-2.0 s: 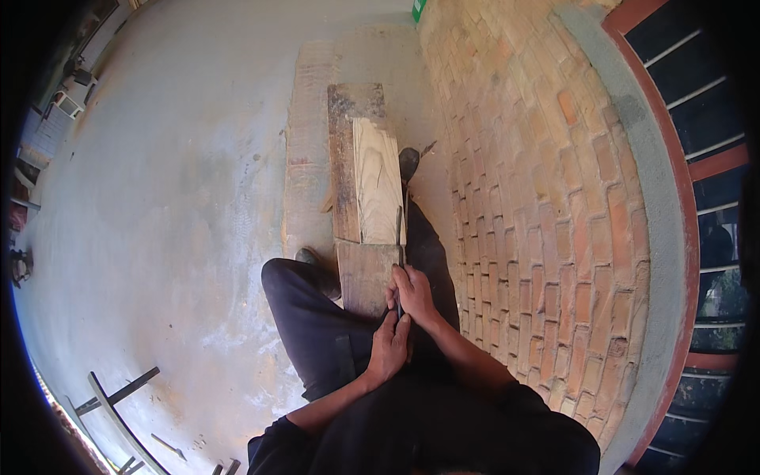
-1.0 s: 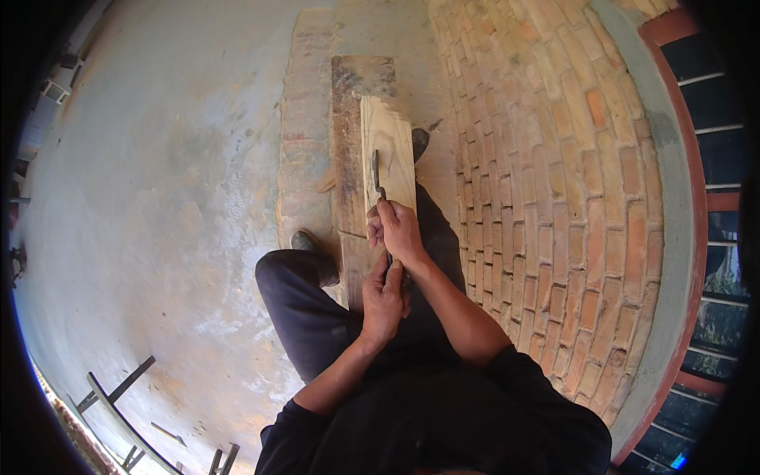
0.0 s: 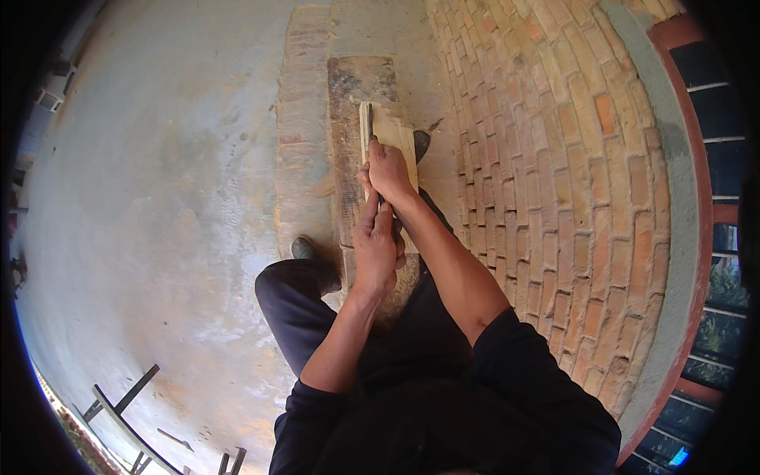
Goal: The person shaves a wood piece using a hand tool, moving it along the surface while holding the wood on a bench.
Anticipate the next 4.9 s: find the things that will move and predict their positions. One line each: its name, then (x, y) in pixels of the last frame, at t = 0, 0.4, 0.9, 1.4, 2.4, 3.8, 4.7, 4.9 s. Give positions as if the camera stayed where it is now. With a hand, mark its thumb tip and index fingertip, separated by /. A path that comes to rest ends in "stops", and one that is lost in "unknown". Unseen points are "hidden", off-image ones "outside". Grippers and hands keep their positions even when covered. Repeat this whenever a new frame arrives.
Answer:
long metal gouge with wooden handle: (378, 173) (387, 225) (381, 211) (390, 257) (386, 223) (388, 222) (391, 228) (393, 237)
left hand: (388, 210)/(381, 188) (399, 263)/(392, 240) (398, 254)/(392, 231) (401, 290)/(410, 301) (393, 259)/(409, 273) (393, 256)/(409, 276) (398, 263)/(413, 282) (402, 272)/(415, 294)
right hand: (370, 141)/(371, 166) (382, 189)/(381, 219) (374, 181)/(375, 206) (383, 213)/(381, 238) (378, 190)/(381, 219) (377, 184)/(381, 210) (380, 189)/(386, 217) (385, 201)/(391, 230)

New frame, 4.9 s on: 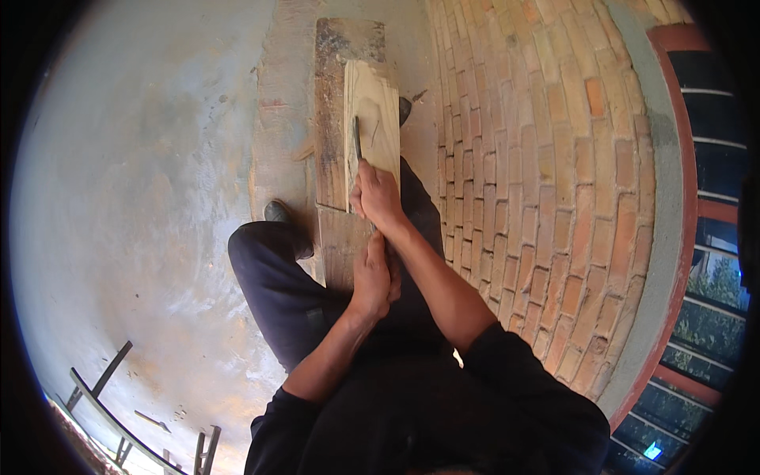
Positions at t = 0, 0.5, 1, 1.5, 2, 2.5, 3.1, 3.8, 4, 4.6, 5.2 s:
long metal gouge with wooden handle: (369, 196) (363, 198) (365, 213) (363, 201) (367, 222) (366, 214) (367, 240) (364, 167) (368, 206) stops
left hand: (377, 233)/(391, 257) (367, 232)/(381, 253) (372, 249)/(386, 271) (367, 240)/(383, 257) (372, 255)/(387, 278) (368, 259)/(385, 277) (371, 278)/(388, 293) (369, 202)/(384, 223) (374, 245)/(392, 263) stops
right hand: (362, 159)/(367, 189) (355, 159)/(355, 190) (357, 177)/(358, 207) (352, 169)/(355, 197) (359, 180)/(362, 211) (356, 184)/(358, 214) (360, 202)/(358, 233) (359, 129)/(363, 158) (359, 164)/(362, 197) (355, 175)/(361, 205) (355, 174)/(360, 204)

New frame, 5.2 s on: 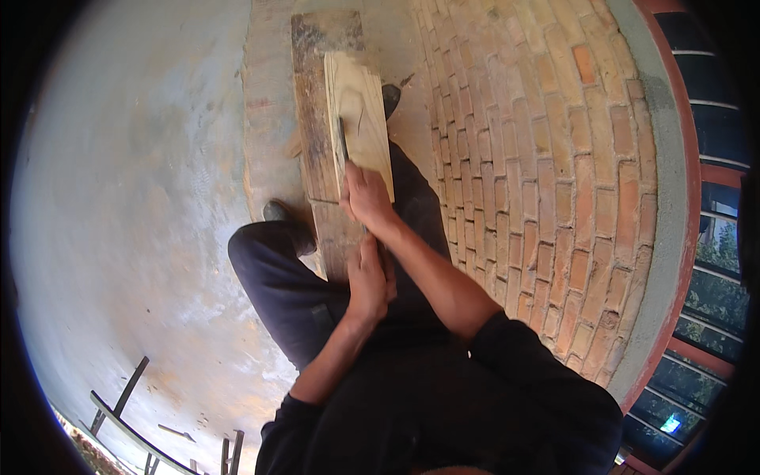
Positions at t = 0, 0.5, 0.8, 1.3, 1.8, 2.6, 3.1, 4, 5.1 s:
long metal gouge with wooden handle: (360, 198) (353, 138) (358, 196) (351, 125) (351, 158) (318, 100) (339, 111) (347, 105) (463, 283)
pale wood piece: (360, 125) (360, 125) (360, 125) (360, 125) (360, 125) (360, 125) (360, 125) (366, 141) (358, 133)
dark holding rope: (327, 202) (327, 202) (327, 202) (327, 202) (327, 202) (327, 202) (327, 202) (327, 202) (366, 204)
left hand: (369, 237)/(387, 253) (364, 171)/(375, 193) (365, 222)/(380, 246) (360, 153)/(369, 178) (364, 201)/(377, 208) (337, 134)/(344, 141) (355, 146)/(362, 155) (352, 195)/(334, 182) (374, 213)/(367, 207)
right hand: (347, 165)/(355, 194) (343, 104)/(349, 130) (343, 148)/(352, 179) (339, 90)/(343, 112) (344, 119)/(352, 147) (309, 72)/(313, 92) (334, 78)/(329, 105) (328, 69)/(338, 85) (471, 243)/(467, 271)

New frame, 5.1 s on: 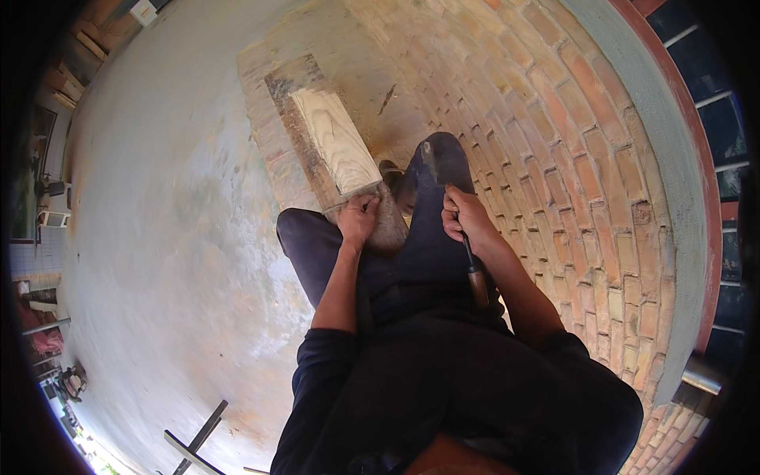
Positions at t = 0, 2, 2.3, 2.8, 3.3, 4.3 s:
long metal gouge with wooden handle: (458, 222) (455, 231) stops
dark holding rope: (363, 190) (366, 190) (371, 190) (366, 186) (385, 173) (385, 165)
left hand: (377, 199)/(372, 198) (350, 207)/(347, 203) (375, 208)/(372, 199) (367, 196)/(367, 192) (387, 186)/(388, 181) (383, 166)/(380, 166)
right hand: (449, 183)/(457, 210) (446, 192)/(454, 219) (439, 193)/(448, 220) stops

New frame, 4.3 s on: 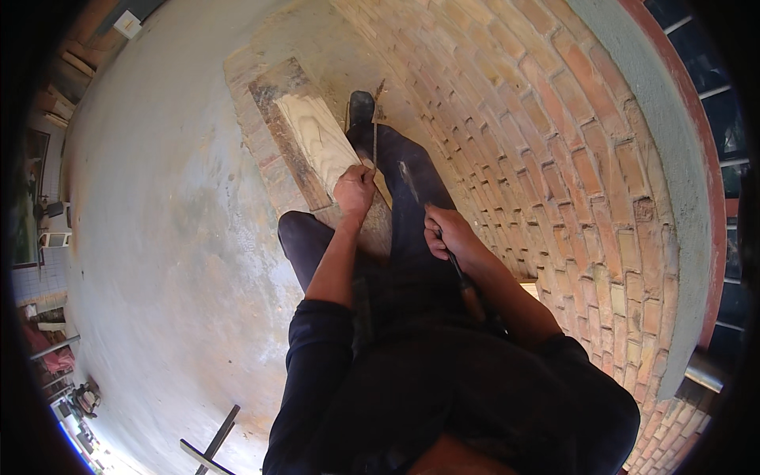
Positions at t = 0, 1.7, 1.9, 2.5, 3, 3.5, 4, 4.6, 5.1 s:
long metal gouge with wooden handle: (439, 235) (415, 233) (419, 230) (368, 192) (328, 175) (306, 155) (318, 170) (325, 190) (320, 171)
dark holding rope: (372, 170) (314, 208) stops
left hand: (370, 171)/(367, 170) (328, 204)/(309, 189) (350, 171)/(315, 158) (345, 219)/(332, 201) (340, 199)/(355, 201) (321, 175)/(334, 182) (337, 195)/(349, 199) (341, 216)/(356, 222) (336, 195)/(349, 201)
right hand: (428, 204)/(438, 230) (404, 203)/(414, 227) (405, 203)/(415, 225) (358, 163)/(364, 189) (314, 152)/(326, 173) (294, 132)/(305, 153) (304, 146)/(316, 168) (311, 169)/(324, 192) (307, 147)/(316, 168)

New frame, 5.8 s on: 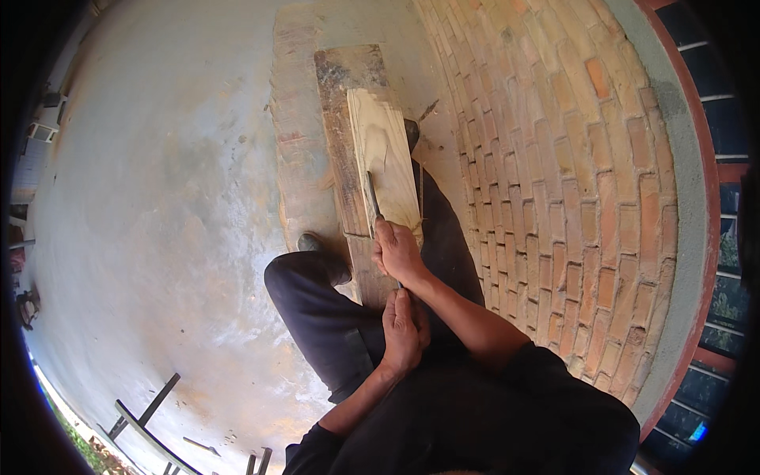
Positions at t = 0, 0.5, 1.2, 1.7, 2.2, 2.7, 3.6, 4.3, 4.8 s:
long metal gouge with wooden handle: (389, 252) (372, 180) (374, 187) (387, 236) (388, 236) (384, 233) (388, 232) (389, 263) (391, 246)
left hand: (401, 293)/(414, 304) (382, 220)/(396, 236) (387, 227)/(400, 245) (401, 267)/(414, 281) (398, 273)/(413, 287) (394, 270)/(407, 288) (398, 276)/(414, 291) (400, 291)/(416, 307) (400, 284)/(418, 297)
right hand: (377, 225)/(379, 248) (358, 155)/(367, 178) (361, 163)/(366, 185) (376, 199)/(380, 222) (381, 199)/(385, 229) (376, 198)/(383, 227) (378, 203)/(387, 231) (381, 224)/(389, 252) (382, 213)/(391, 242)

